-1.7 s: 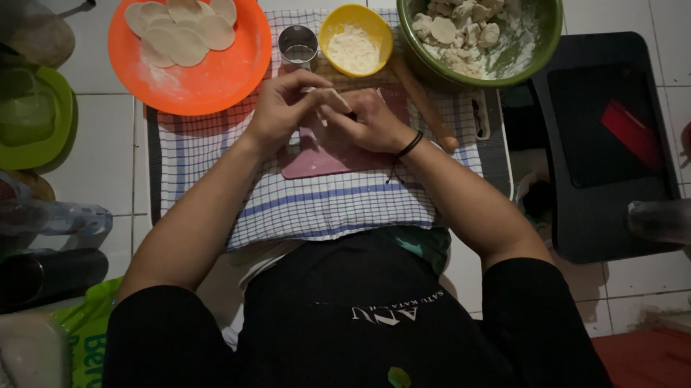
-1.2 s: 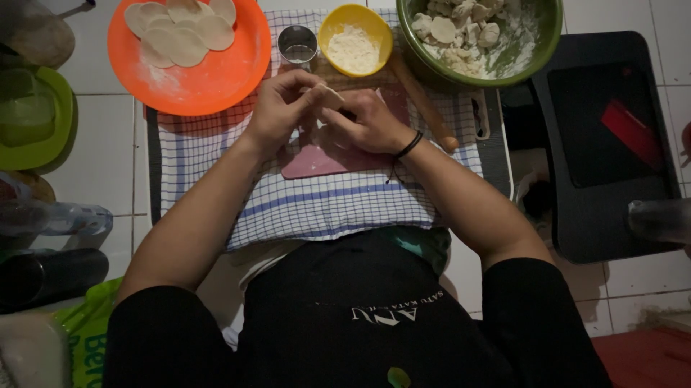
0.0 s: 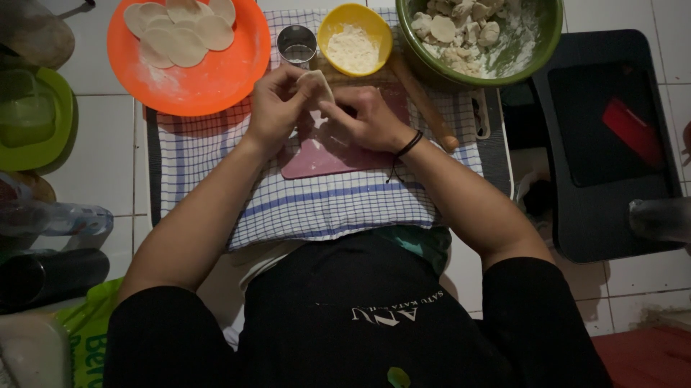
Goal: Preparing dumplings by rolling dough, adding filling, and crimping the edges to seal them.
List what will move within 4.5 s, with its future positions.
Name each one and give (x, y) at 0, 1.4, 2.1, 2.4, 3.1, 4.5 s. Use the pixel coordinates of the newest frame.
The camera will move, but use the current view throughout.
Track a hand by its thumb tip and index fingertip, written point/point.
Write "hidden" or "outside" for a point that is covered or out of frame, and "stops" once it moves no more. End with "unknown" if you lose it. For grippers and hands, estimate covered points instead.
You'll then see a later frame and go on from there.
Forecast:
small round dough wrapper: (317, 85) (323, 82) (325, 89) (326, 84) (332, 89) (328, 84)
left hand: (313, 83)/(311, 86) (316, 90)/(320, 71) (315, 85)/(319, 83) (315, 86)/(321, 83) (327, 98)/(333, 86) (323, 95)/(324, 82)
right hand: (325, 111)/(325, 116) (337, 109)/(328, 68) (337, 98)/(333, 83) (327, 101)/(323, 96) (336, 104)/(337, 99) (332, 98)/(330, 83)

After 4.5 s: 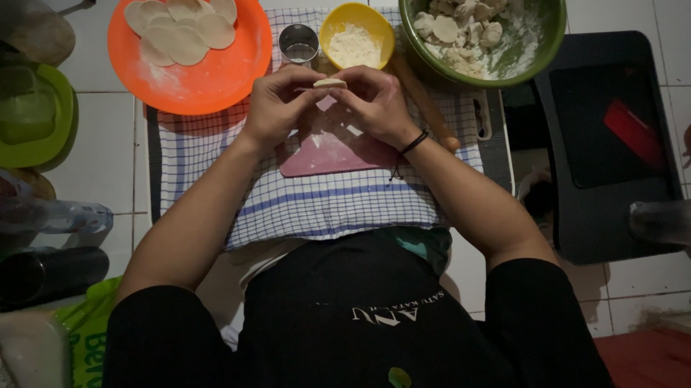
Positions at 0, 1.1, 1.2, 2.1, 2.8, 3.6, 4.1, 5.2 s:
small round dough wrapper: (329, 83) (327, 92) (327, 90) (326, 88) (325, 91) (328, 85) (330, 91) (333, 109)
left hand: (325, 93)/(326, 81) (324, 95)/(320, 93) (322, 93)/(321, 88) (324, 93)/(320, 90) (328, 103)/(323, 95) (325, 96)/(321, 89) (319, 91)/(312, 92) (328, 99)/(325, 99)
right hand: (334, 96)/(331, 82) (332, 99)/(332, 93) (333, 96)/(332, 89) (327, 96)/(325, 88) (334, 96)/(337, 95) (330, 98)/(327, 88) (326, 106)/(323, 93) (318, 121)/(341, 133)

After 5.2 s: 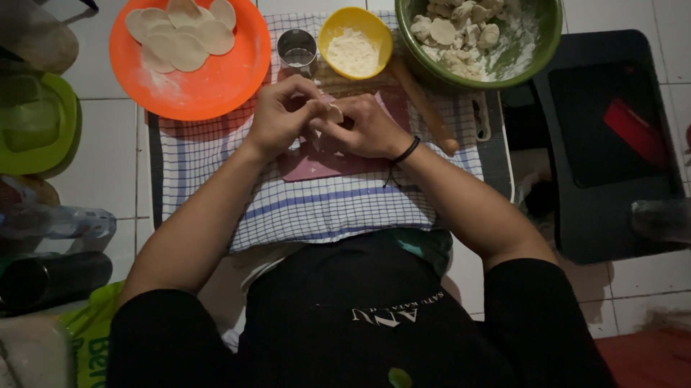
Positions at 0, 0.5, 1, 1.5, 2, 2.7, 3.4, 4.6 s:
small round dough wrapper: (331, 112) (332, 111) (326, 102) (325, 104) (322, 95) (319, 93) (321, 98) (322, 98)
left hand: (326, 102)/(323, 102) (327, 102)/(325, 105) (323, 94)/(328, 92) (324, 104)/(321, 107) (323, 92)/(321, 98) (321, 95)/(326, 93) (317, 96)/(324, 95) (314, 96)/(320, 88)
right hand: (316, 124)/(339, 135) (316, 124)/(336, 136) (320, 120)/(334, 131) (317, 131)/(326, 134) (320, 122)/(328, 128) (325, 110)/(322, 120) (324, 115)/(323, 122) (324, 119)/(323, 122)

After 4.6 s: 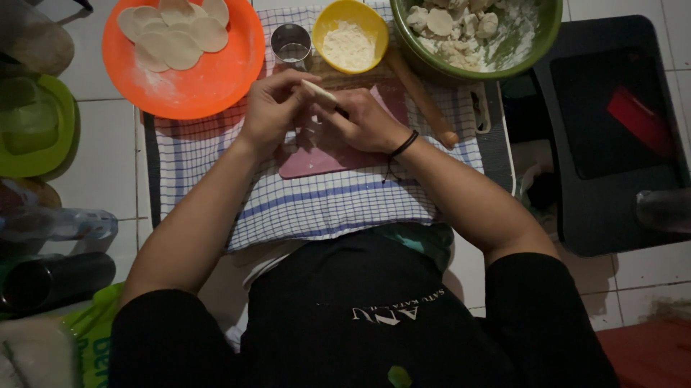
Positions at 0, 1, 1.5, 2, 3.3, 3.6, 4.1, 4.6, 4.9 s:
small round dough wrapper: (318, 93) (315, 98) (321, 109) (325, 100) (325, 99) (327, 93) (328, 101) stops
left hand: (310, 91)/(316, 83) (318, 100)/(318, 99) (317, 102)/(312, 104) (322, 103)/(321, 99) (323, 85)/(324, 88) (316, 80)/(317, 88) (329, 90)/(329, 92) (331, 91)/(329, 92) (324, 84)/(327, 86)
right hand: (321, 114)/(320, 118) (323, 119)/(320, 121) (324, 130)/(321, 130) (326, 118)/(331, 122) (313, 122)/(333, 129) (317, 111)/(336, 128) (323, 119)/(341, 131) (320, 119)/(341, 129) (317, 118)/(339, 128)

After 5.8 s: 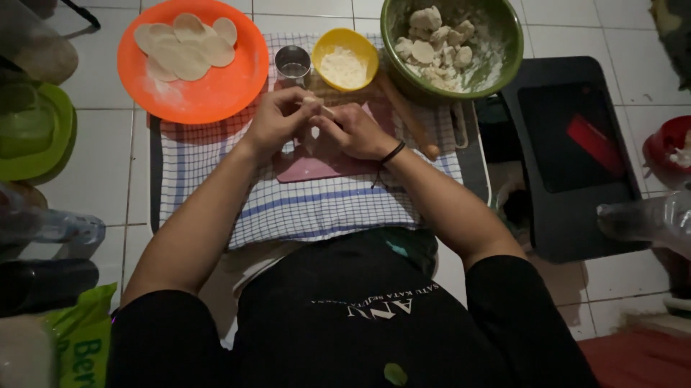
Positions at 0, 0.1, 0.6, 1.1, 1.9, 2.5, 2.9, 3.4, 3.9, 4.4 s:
small round dough wrapper: (318, 107) (321, 110) (325, 102) (325, 109) (324, 116) (324, 116) (325, 117) (327, 109) (322, 112) (319, 123)
left hand: (318, 101)/(322, 106) (319, 100)/(319, 99) (314, 99)/(312, 104) (324, 105)/(321, 112) (317, 106)/(316, 110) (314, 104)/(314, 105) (318, 104)/(316, 113) (319, 98)/(320, 88) (316, 101)/(321, 93) (320, 102)/(321, 105)

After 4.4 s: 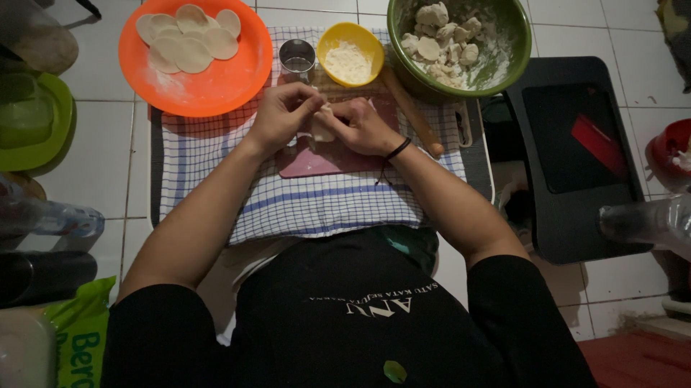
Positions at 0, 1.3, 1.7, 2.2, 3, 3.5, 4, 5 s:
small round dough wrapper: (323, 119) (320, 122) (322, 114) (322, 114) (323, 91) (327, 87) (329, 82) (334, 82)
left hand: (324, 97)/(325, 100) (327, 109)/(324, 100) (327, 115)/(324, 92) (329, 113)/(329, 89) (327, 104)/(332, 74) (331, 96)/(333, 71) (333, 92)/(334, 65) (338, 94)/(339, 64)
right hand: (320, 115)/(337, 135) (329, 101)/(327, 121) (331, 98)/(341, 125) (329, 98)/(342, 124) (325, 82)/(339, 108) (326, 84)/(339, 105) (328, 80)/(346, 99) (337, 78)/(347, 101)

